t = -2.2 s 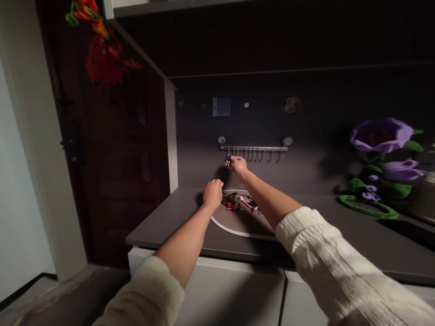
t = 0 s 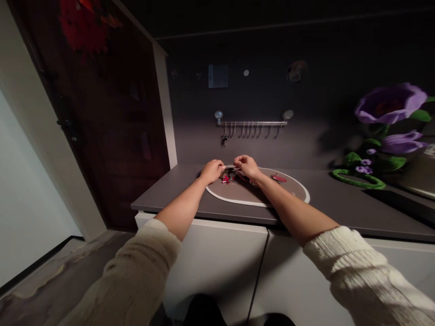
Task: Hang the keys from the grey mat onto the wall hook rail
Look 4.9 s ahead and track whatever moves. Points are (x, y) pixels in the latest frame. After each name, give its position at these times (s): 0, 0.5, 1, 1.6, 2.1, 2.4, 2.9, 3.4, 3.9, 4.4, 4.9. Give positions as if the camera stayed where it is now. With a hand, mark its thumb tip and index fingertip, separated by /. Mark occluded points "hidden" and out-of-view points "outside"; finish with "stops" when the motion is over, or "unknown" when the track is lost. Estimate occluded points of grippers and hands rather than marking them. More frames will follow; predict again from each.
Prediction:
keys with brown strap: (230, 172) (230, 173) (227, 170) (220, 157) (221, 156) (221, 157) (229, 158) (229, 165) (225, 165) (229, 157) (228, 142)
left hand: (224, 166)/(225, 168) (225, 173)/(225, 175) (221, 163)/(223, 165) (215, 152)/(218, 153) (213, 151)/(217, 151) (211, 152)/(217, 153) (217, 158)/(219, 160) (229, 157)/(230, 159) (227, 154)/(227, 155) (222, 154)/(224, 159) (220, 156)/(222, 162)
right hand: (235, 162)/(235, 161) (236, 167)/(233, 167) (234, 166)/(232, 166) (230, 165)/(229, 165) (228, 161)/(227, 162) (229, 159)/(228, 160) (235, 152)/(233, 153) (232, 154)/(230, 155) (229, 156)/(230, 157) (235, 146)/(236, 149) (234, 132)/(233, 133)

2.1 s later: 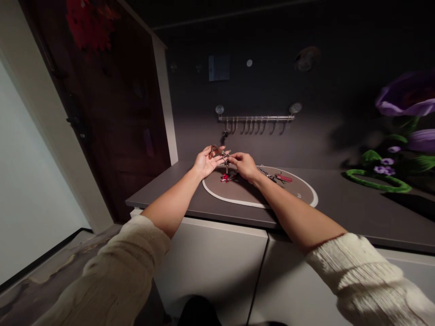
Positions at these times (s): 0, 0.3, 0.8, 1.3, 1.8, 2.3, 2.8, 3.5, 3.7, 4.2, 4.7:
keys with brown strap: (220, 153) (221, 153) (229, 155) (229, 162) (224, 162) (229, 153) (229, 138) (227, 139) (229, 138) (230, 138) (232, 142)
left hand: (213, 147)/(217, 148) (211, 148)/(217, 149) (217, 155)/(219, 158) (229, 153)/(230, 156) (226, 151)/(227, 152) (222, 151)/(225, 156) (220, 153)/(223, 160) (220, 153)/(222, 160) (220, 154)/(222, 161) (220, 154)/(222, 161) (227, 152)/(229, 153)
right hand: (228, 158)/(227, 159) (230, 156)/(229, 157) (236, 149)/(234, 150) (232, 151)/(231, 152) (229, 153)/(230, 154) (235, 142)/(237, 146) (236, 127)/(235, 129) (234, 131)/(233, 132) (234, 132)/(234, 133) (235, 140)/(236, 138) (237, 147)/(240, 143)

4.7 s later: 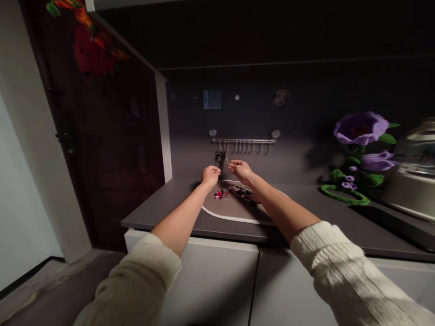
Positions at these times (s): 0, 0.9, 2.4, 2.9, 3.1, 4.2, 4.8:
keys with pink loop: (236, 190) (231, 188) (229, 185) (229, 184) (230, 181) (237, 165) (229, 156)
left hand: (219, 171)/(221, 171) (228, 186)/(229, 186) (222, 171)/(225, 173) (224, 169)/(225, 170) (225, 170)/(226, 170) (222, 174)/(224, 177) (218, 172)/(220, 175)
right hand: (228, 166)/(230, 162) (234, 185)/(232, 185) (232, 177)/(229, 177) (231, 174)/(229, 176) (232, 173)/(230, 174) (239, 156)/(239, 158) (232, 148)/(231, 149)

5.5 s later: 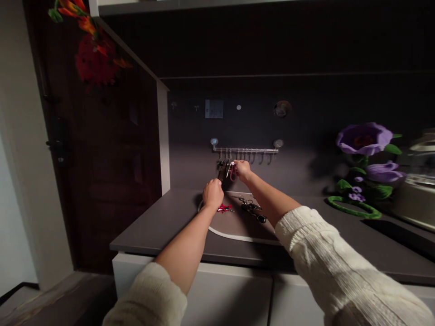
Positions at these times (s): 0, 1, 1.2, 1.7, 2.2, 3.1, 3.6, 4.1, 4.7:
keys with red tag: (224, 208) (224, 208) (224, 208) (224, 208) (225, 210) (225, 204) (226, 202) (228, 202) (230, 202)
left hand: (218, 183)/(221, 185) (217, 184)/(220, 187) (218, 184)/(221, 187) (223, 196)/(224, 197) (224, 207)/(224, 205) (227, 195)/(226, 198) (225, 187)/(224, 191) (229, 188)/(227, 190) (230, 189)/(228, 189)
right hand: (233, 160)/(233, 162) (236, 168)/(235, 170) (235, 173)/(234, 174) (234, 194)/(233, 194) (232, 198)/(232, 201) (232, 198)/(231, 200) (230, 196)/(229, 196) (228, 198)/(228, 196) (232, 190)/(230, 190)

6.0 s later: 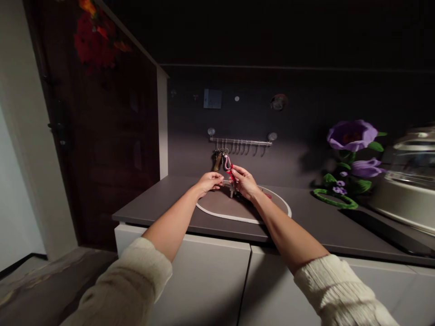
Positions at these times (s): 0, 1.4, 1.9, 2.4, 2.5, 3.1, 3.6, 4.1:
keys with red tag: (231, 178) (235, 149) (235, 149) (235, 150) (234, 150) (234, 151) (233, 156) (232, 158)
right hand: (232, 171)/(231, 166) (234, 150)/(235, 150) (234, 152)/(234, 151) unknown

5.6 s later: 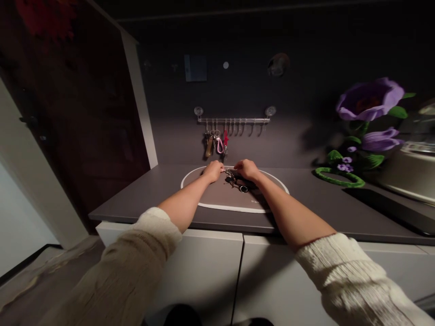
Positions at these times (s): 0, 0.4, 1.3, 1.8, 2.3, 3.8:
silver keys on ring: (228, 172) (225, 167) (229, 154) (229, 153) (234, 157) (232, 134)
left hand: (223, 169)/(224, 171) (220, 163)/(222, 165) (224, 151)/(228, 153) (221, 149)/(225, 154) (225, 156)/(228, 161) (218, 155)/(222, 156)
right hand: (238, 171)/(234, 169) (235, 170)/(232, 168) (231, 153)/(228, 155) (232, 155)/(233, 155) (233, 151)/(236, 155) (233, 129)/(234, 127)

